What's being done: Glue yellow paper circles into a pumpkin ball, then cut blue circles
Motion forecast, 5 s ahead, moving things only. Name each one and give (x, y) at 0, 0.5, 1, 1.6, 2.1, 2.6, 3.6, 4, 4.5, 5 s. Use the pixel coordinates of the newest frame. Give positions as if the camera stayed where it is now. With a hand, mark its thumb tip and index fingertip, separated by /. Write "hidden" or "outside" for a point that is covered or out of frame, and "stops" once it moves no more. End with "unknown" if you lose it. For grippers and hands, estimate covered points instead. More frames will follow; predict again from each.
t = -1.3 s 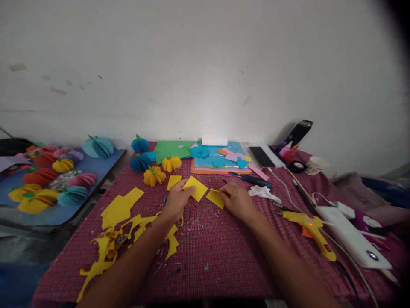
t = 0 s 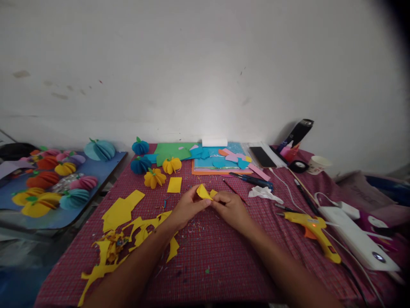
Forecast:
small bunch of yellow paper squares: (204, 192) (204, 199) (202, 197) (199, 193) (201, 196) (204, 190) (219, 184) (216, 201) (216, 202) hidden
yellow paper square: hidden hidden (218, 186) (215, 199) (217, 202) (217, 202) (217, 202) hidden hidden hidden
yellow paper square: (174, 185) (174, 185) (174, 185) (174, 185) (174, 185) (174, 185) (174, 185) (176, 182) (188, 182) (212, 193)
left hand: (211, 201)/(208, 189) (204, 200)/(206, 186) (204, 192)/(203, 191) (200, 188)/(198, 188) (203, 191)/(201, 191) (208, 197)/(203, 187) (196, 193)/(197, 184) (182, 192)/(180, 185) (183, 184)/(185, 186) (208, 199)/(203, 200)
right hand: (210, 201)/(215, 210) (215, 193)/(216, 202) (226, 184)/(226, 192) (219, 204)/(223, 206) (209, 208)/(214, 203) (212, 200)/(209, 205) (226, 184)/(226, 191) (222, 201)/(223, 205) (219, 194)/(219, 200) (216, 194)/(220, 202)

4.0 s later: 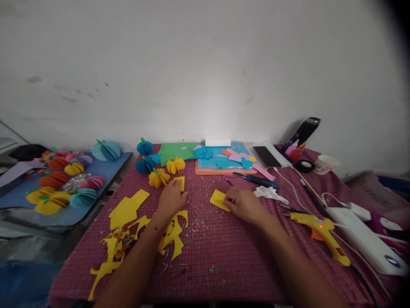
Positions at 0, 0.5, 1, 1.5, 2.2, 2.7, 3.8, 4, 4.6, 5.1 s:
yellow paper square: (180, 181) (192, 182) (216, 192) (213, 200) (213, 203) (224, 194) (218, 200) stops
stack of yellow paper squares: (129, 209) (129, 209) (129, 209) (129, 209) (129, 209) (129, 209) (132, 205) (129, 204) (120, 201) (186, 192)
left hand: (186, 191)/(184, 184) (187, 184)/(189, 185) (212, 198)/(206, 200) (207, 191)/(208, 195) (208, 196)/(206, 201) (186, 177)/(189, 182) (139, 203)/(140, 194) unknown
right hand: (226, 201)/(226, 205) (222, 193)/(223, 200) (220, 194)/(224, 201) (214, 205)/(221, 207) (220, 194)/(225, 203) (233, 187)/(229, 190) (222, 205)/(225, 207) (223, 205)/(225, 207) (224, 204)/(227, 207) (212, 205)/(209, 199)

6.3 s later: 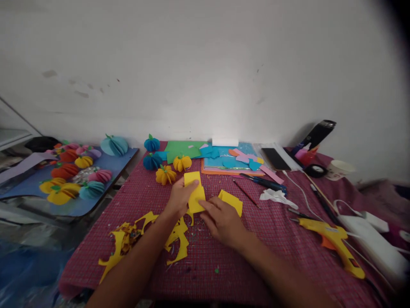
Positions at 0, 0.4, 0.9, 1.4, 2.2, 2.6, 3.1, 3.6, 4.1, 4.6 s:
stack of yellow paper squares: (194, 190) (196, 192) (185, 185) (176, 181) (193, 191) (181, 183) (194, 191) (194, 192) (191, 186) (186, 182)
yellow paper square: hidden (198, 202) (203, 202) (183, 224) (177, 235) (177, 235) (177, 235) hidden hidden hidden
yellow paper square: hidden hidden hidden hidden (201, 201) (197, 212) (180, 236) stops
left hand: (200, 180)/(196, 181) (202, 183)/(198, 183) (191, 177)/(189, 177) (181, 171)/(178, 170) (199, 182)/(197, 182) (184, 172)/(182, 173) (199, 181)/(197, 182) (200, 182)/(197, 183) (198, 180)/(195, 181) (192, 177)/(191, 177)
right hand: (205, 215)/(199, 204) (207, 211)/(202, 213) (215, 198)/(219, 210) (201, 227)/(193, 222) (210, 208)/(210, 212) (207, 215)/(204, 219) (207, 215)/(201, 200) (210, 212)/(203, 206) (210, 206)/(216, 214) (211, 204)/(215, 213)

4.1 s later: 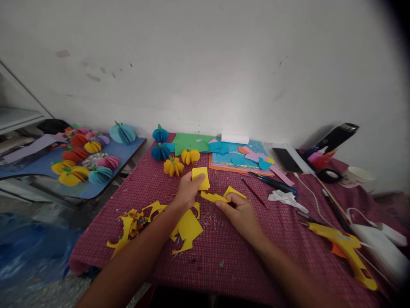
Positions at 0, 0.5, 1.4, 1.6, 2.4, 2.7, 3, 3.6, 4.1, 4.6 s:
stack of yellow paper squares: (201, 179) (197, 175) (195, 174) (195, 174) (198, 175) (207, 183) (213, 189) (215, 190) (208, 181) (208, 181)
yellow paper square: (213, 198) (214, 198) (203, 223) (202, 222) (203, 228) (203, 228) (203, 228) (203, 228) (203, 228) hidden
yellow paper square: hidden hidden hidden hidden hidden hidden hidden hidden (212, 204) (203, 229)
left hand: (208, 173)/(204, 175) (202, 170)/(199, 170) (200, 169)/(198, 168) (200, 168)/(198, 169) (203, 171)/(200, 170) (214, 179)/(211, 180) (219, 184)/(216, 186) (218, 182)/(217, 185) (210, 175)/(209, 178) (210, 176)/(208, 177)
right hand: (218, 201)/(224, 210) (220, 199)/(223, 208) (218, 229)/(204, 218) (216, 224)/(204, 218) (217, 218)/(208, 216) (217, 207)/(215, 200) (220, 203)/(216, 196) (223, 203)/(219, 200) (221, 209)/(217, 210) (217, 226)/(207, 227)

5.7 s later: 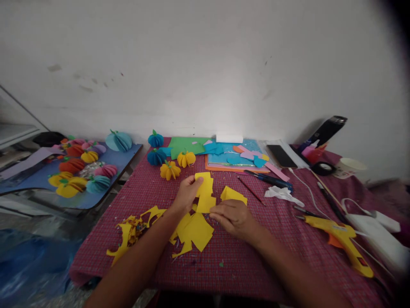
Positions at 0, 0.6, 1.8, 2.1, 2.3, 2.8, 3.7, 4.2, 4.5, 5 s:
yellow paper square: (206, 204) (198, 231) stops
yellow paper square: hidden hidden hidden hidden hidden (213, 193) (222, 190) stops
left hand: (206, 178)/(205, 181) (205, 177)/(204, 180) (212, 183)/(210, 184) (212, 183)/(211, 186) (212, 183)/(210, 185) (209, 181)/(209, 183) (204, 177)/(203, 180) stops
right hand: (213, 216)/(209, 215) (213, 229)/(205, 231) (216, 205)/(211, 206) (217, 203)/(216, 208) (218, 203)/(217, 208) (219, 202)/(215, 204) (228, 190)/(231, 204) stops

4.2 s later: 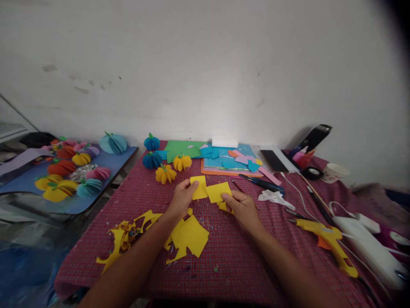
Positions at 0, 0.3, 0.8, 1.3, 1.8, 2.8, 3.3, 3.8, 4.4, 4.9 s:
stack of yellow paper squares: (199, 187) (200, 187) (200, 187) (200, 188) (200, 188) (204, 192) (207, 194) (204, 189) (202, 190) (206, 193)
yellow paper square: (218, 192) (218, 194) (219, 193) (219, 195) (217, 196) (193, 239) (193, 239) (193, 239) (193, 239) hidden
yellow paper square: hidden hidden hidden hidden hidden hidden hidden (209, 197) (207, 204) (193, 237)
left hand: (201, 181)/(200, 184) (202, 182)/(201, 184) (202, 182)/(201, 185) (202, 183)/(201, 185) (202, 183)/(202, 185) (208, 188)/(205, 188) (210, 193)/(207, 190) (205, 185)/(204, 189) (203, 184)/(200, 186) (208, 189)/(204, 189)
right hand: (224, 195)/(229, 208) (222, 196)/(228, 209) (223, 194)/(226, 207) (224, 194)/(226, 209) (221, 198)/(226, 211) (214, 210)/(209, 197) (208, 217)/(207, 196) (220, 201)/(217, 205) (217, 207)/(214, 211) (209, 217)/(207, 199)

